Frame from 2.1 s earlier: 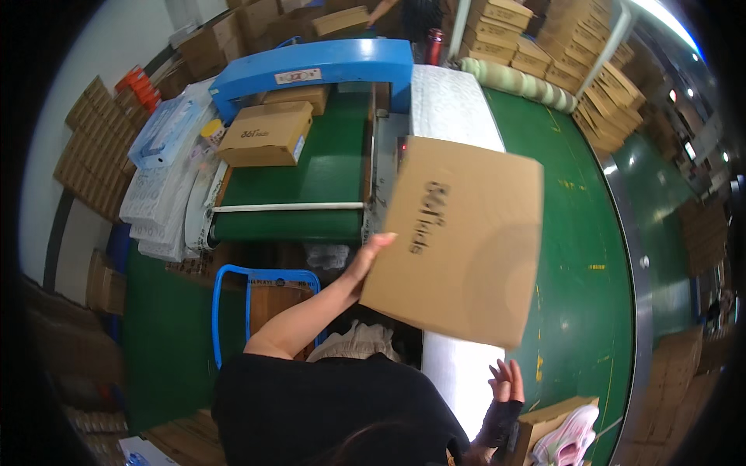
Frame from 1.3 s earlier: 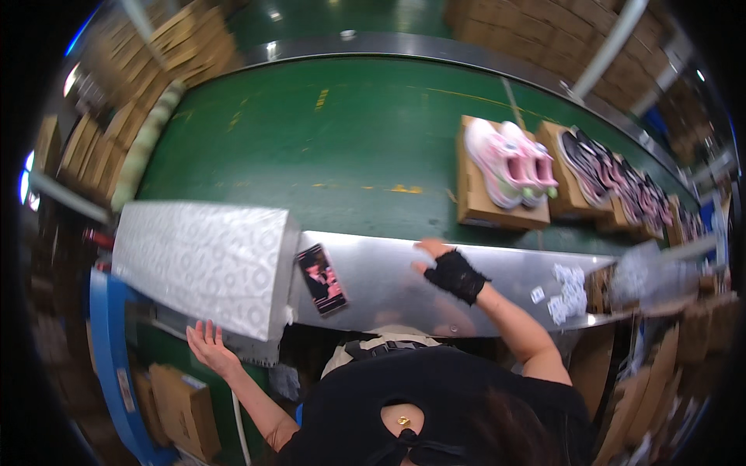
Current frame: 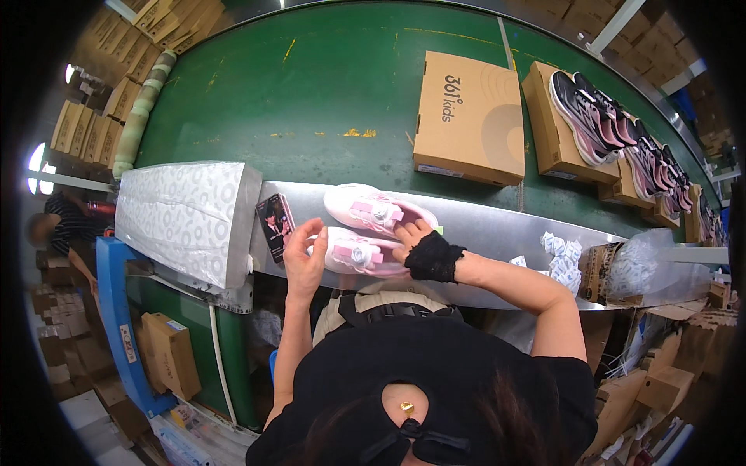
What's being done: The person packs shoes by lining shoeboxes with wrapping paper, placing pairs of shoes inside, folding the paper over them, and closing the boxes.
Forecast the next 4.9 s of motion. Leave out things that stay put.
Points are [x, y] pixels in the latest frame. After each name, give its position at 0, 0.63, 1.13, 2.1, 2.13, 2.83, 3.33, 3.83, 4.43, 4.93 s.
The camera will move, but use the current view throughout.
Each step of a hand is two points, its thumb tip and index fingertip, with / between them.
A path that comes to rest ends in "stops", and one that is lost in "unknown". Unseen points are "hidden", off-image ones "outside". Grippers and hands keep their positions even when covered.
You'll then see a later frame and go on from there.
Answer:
brown 361° kids shoebox: [470, 119] [461, 111] [451, 102] [434, 132] [432, 129] [432, 129] [433, 128] [362, 126] stops
patterned white wrapping paper sheet: hidden hidden hidden hidden hidden [179, 220] [131, 205] [359, 45] [427, 101] [449, 109]
small white desiccant packet: [519, 263] [519, 263] [519, 263] [522, 266] [522, 268] [372, 127] [372, 127] hidden hidden hidden
left hand: [322, 231]/[318, 222] [362, 220]/[348, 200] [421, 182]/[400, 126] [319, 164]/[311, 160] [311, 168]/[304, 163] [208, 217]/[200, 214] [110, 186]/[118, 185] [464, 30]/outside [302, 116]/[267, 116] [317, 124]/[319, 125]
right hand: [400, 268]/[403, 248] [436, 162]/[446, 127] [450, 174]/[477, 149] [514, 267]/[529, 262] [514, 269]/[527, 265] [401, 178]/[394, 152] [417, 186]/[415, 175] [501, 97]/[497, 83] [587, 188]/[584, 196] [376, 267]/[386, 258]

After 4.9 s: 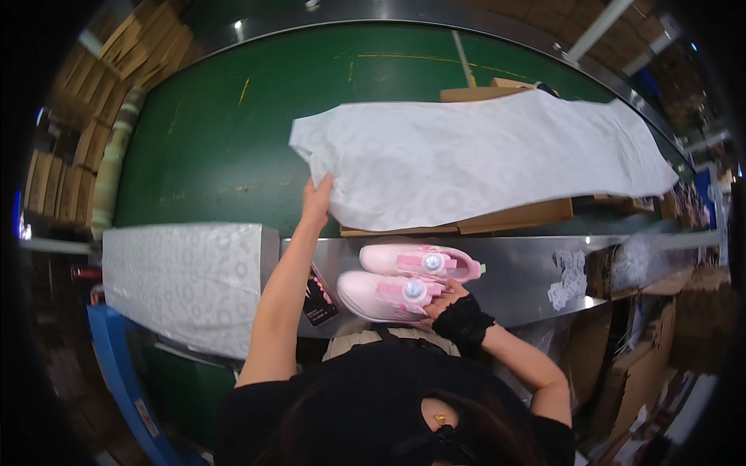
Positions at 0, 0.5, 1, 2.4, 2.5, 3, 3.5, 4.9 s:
brown 361° kids shoebox: [478, 212] [478, 212] [478, 212] [478, 212] [478, 212] [414, 146] [353, 160] [205, 436]
pink and white sneaker: [394, 296] [490, 151] hidden hidden hidden hidden hidden hidden
pink and white sneaker: [420, 262] [420, 262] [420, 262] [356, 191] [356, 174] [398, 165] hidden hidden
patterned white wrapping paper sheet: [478, 157] [410, 152] [457, 146] [419, 163] [419, 163] [440, 144] hidden hidden
left hand: [329, 173]/[328, 172] [274, 178]/[273, 175] [352, 163]/[356, 148] [334, 232]/[320, 194] [338, 211]/[325, 179] [386, 177]/[394, 186] [333, 187]/[328, 192] [202, 305]/[215, 290]
right hand: [423, 314]/[430, 304] [509, 154]/[495, 147] [354, 200]/[355, 191] [403, 264]/[403, 252] [409, 269]/[411, 256] [442, 221]/[449, 214] [431, 223]/[409, 200] [415, 267]/[419, 247]

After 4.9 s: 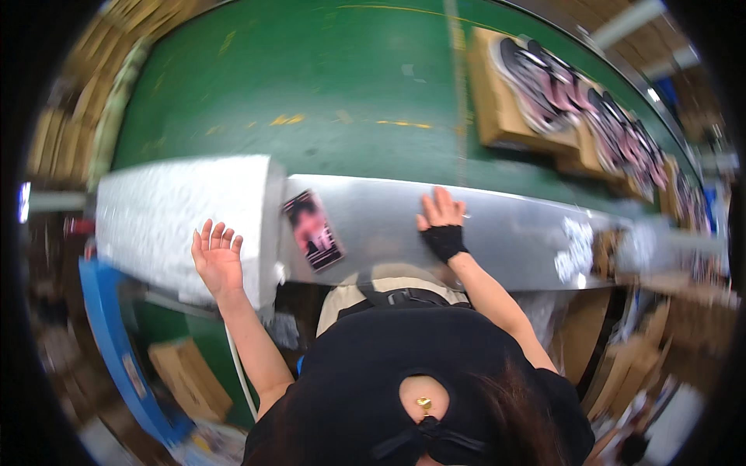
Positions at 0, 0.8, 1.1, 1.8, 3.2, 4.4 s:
brown 361° kids shoebox: [515, 99] [515, 99] [515, 99] [515, 99] [515, 99] [441, 79]
small white desiccant packet: hidden [546, 254] [501, 225] [411, 234] [403, 141] [379, 122]
left hand: [194, 236]/[210, 222] [381, 177]/[387, 179] [498, 212]/[492, 208] [417, 228]/[418, 237] [417, 129]/[420, 135] [326, 140]/[318, 136]
right hand: [423, 218]/[429, 198] [547, 256]/[553, 257] [519, 232]/[516, 229] [536, 141]/[548, 120] [508, 207]/[514, 194] [488, 138]/[487, 138]

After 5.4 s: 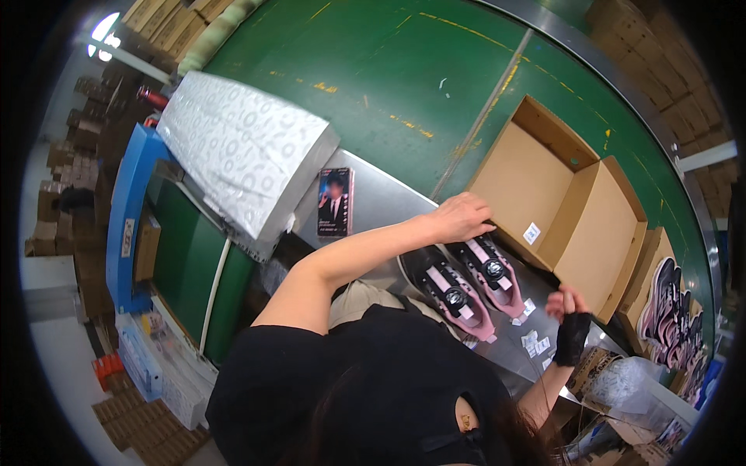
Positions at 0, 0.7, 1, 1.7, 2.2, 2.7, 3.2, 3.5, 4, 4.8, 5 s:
brown 361° kids shoebox: [557, 207] [530, 185] [528, 187] [510, 149] stops
black and pink sneaker: [446, 294] [446, 294] [446, 294] [446, 294] [446, 294] [446, 294] [446, 294] [435, 276] [499, 148] hidden hidden
patterned white wrapping paper sheet: hidden [246, 151] [245, 153] [449, 104] [512, 164] [539, 192] [541, 179] [548, 165] [539, 161] [517, 153] [523, 148]
left hand: [486, 230]/[485, 216] [273, 164]/[264, 153] [248, 151]/[246, 152] [441, 14]/[443, 20] [477, 178]/[490, 135] [420, 175]/[440, 131] [412, 134]/[407, 146] [440, 148]/[437, 153] [387, 95]/[383, 96] [479, 191]/[488, 157] [464, 251]/[485, 203]
right hand: [567, 291]/[560, 286] [476, 215]/[468, 201] [474, 213]/[465, 198] [432, 227]/[450, 154] [627, 236]/[624, 238] [648, 295]/[645, 289] [566, 312]/[571, 304] [453, 317]/[460, 317] [500, 162]/[510, 172] [550, 284]/[556, 281] [520, 295]/[513, 291]

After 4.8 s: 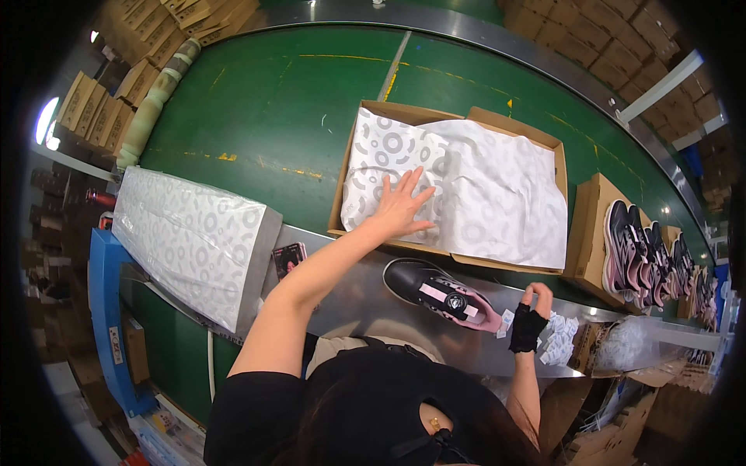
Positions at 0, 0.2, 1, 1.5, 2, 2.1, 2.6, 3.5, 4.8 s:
brown 361° kids shoebox: [449, 186] [449, 186] [449, 186] [457, 161] [411, 168] [400, 173] [249, 218] [482, 244] [490, 239]
black and pink sneaker: [441, 295] [452, 298] [417, 169] [427, 175] [427, 175] [427, 175] [427, 175] [427, 175] [474, 262]
left hand: [428, 228]/[429, 192] [429, 293]/[436, 243] [410, 167]/[409, 175] [353, 170]/[367, 174] [356, 177]/[369, 185] [342, 168]/[365, 179] [216, 266]/[239, 248] [424, 260]/[430, 270] [408, 235]/[419, 243]
right hand: [522, 291]/[527, 286] [496, 309]/[489, 305] [453, 303]/[451, 284] [482, 249]/[489, 228] [471, 237]/[452, 201] [473, 219]/[455, 179] [374, 266]/[342, 230] [531, 317]/[514, 311] [475, 310]/[520, 238]

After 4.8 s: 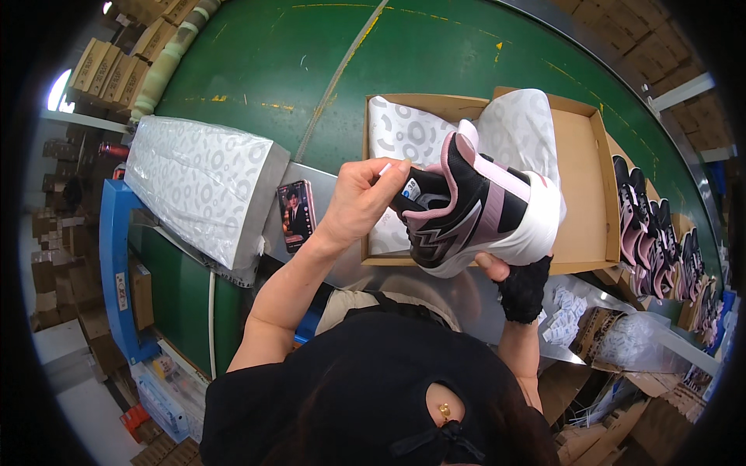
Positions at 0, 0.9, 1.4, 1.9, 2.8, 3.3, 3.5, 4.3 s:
brown 361° kids shoebox: [495, 181] [490, 179] [437, 174] [445, 180] [274, 146] [151, 283] [155, 316] [155, 316]
black and pink sneaker: [478, 207] [457, 181] hidden hidden hidden hidden hidden hidden
left hand: [405, 167]/[418, 179] [453, 175]/[457, 185] [322, 106]/[330, 109] [391, 106]/[378, 107] [200, 168]/[230, 152] [151, 302]/[168, 290] [155, 247]/[173, 232] [451, 271]/[449, 252]
right hand: [473, 257]/[530, 186] [500, 291]/[503, 274] [485, 248]/[477, 225] [483, 251]/[476, 237] [459, 200]/[472, 173] [446, 232]/[457, 212] [447, 233]/[458, 214] [518, 288]/[520, 276]

